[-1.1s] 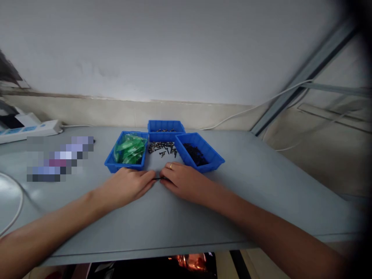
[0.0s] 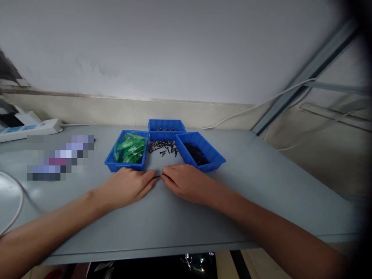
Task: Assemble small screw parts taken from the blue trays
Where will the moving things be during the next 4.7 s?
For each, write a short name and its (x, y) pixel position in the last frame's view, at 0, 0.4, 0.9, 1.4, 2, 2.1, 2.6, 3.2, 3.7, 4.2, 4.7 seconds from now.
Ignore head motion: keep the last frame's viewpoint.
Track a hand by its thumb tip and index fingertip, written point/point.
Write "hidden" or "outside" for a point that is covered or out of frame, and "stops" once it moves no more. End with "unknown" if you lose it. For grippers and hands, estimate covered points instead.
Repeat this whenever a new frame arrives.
left hand: (155, 181)/(148, 183) (153, 181)/(147, 183) (153, 180)/(147, 182) (155, 181)/(148, 181) (156, 184)/(158, 181) (156, 186)/(157, 183) (156, 185)/(156, 183) (154, 184)/(148, 186) (156, 187)/(152, 187) (155, 186)/(150, 186) (154, 185)/(148, 187)
right hand: (163, 178)/(167, 182) (162, 177)/(165, 178) (162, 178)/(165, 180) (163, 176)/(165, 179) (161, 180)/(163, 182) (161, 181)/(163, 183) (161, 187)/(165, 185) (162, 181)/(165, 183) (163, 182)/(164, 184) (162, 183)/(165, 184) (160, 185)/(164, 186)

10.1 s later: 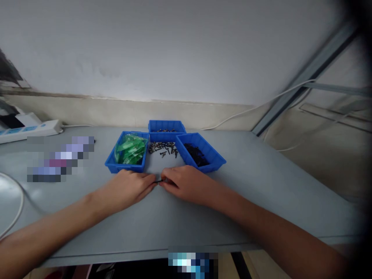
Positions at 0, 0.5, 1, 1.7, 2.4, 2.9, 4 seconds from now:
thin black rod-shaped part: (159, 181) (159, 179) (162, 183) (159, 181) (159, 176) (157, 173) hidden
left hand: (155, 185)/(149, 187) (155, 183)/(149, 185) (158, 189)/(155, 187) (155, 184)/(151, 186) (156, 181)/(152, 185) (154, 177)/(151, 182) (153, 188)/(147, 191)
right hand: (163, 185)/(167, 186) (165, 181)/(167, 182) (164, 185)/(166, 188) (165, 185)/(165, 182) (164, 177)/(166, 179) (174, 177)/(165, 179) (161, 161)/(159, 161)

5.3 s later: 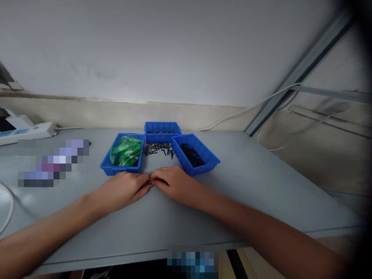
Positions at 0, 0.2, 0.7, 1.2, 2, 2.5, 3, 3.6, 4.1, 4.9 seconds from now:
right hand: (154, 181)/(153, 185) (157, 183)/(157, 186) (160, 190)/(167, 192) (161, 203)/(178, 205) (158, 184)/(157, 179) (156, 181)/(161, 187) (157, 183)/(162, 188) stops

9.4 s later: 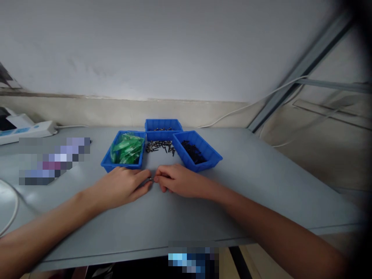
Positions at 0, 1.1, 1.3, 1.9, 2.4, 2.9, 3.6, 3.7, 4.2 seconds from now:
left hand: (149, 183)/(143, 184) (149, 184)/(145, 184) (149, 184)/(144, 185) (149, 183)/(145, 183) (149, 184)/(146, 185) (150, 182)/(144, 183) (151, 181)/(149, 178) stops

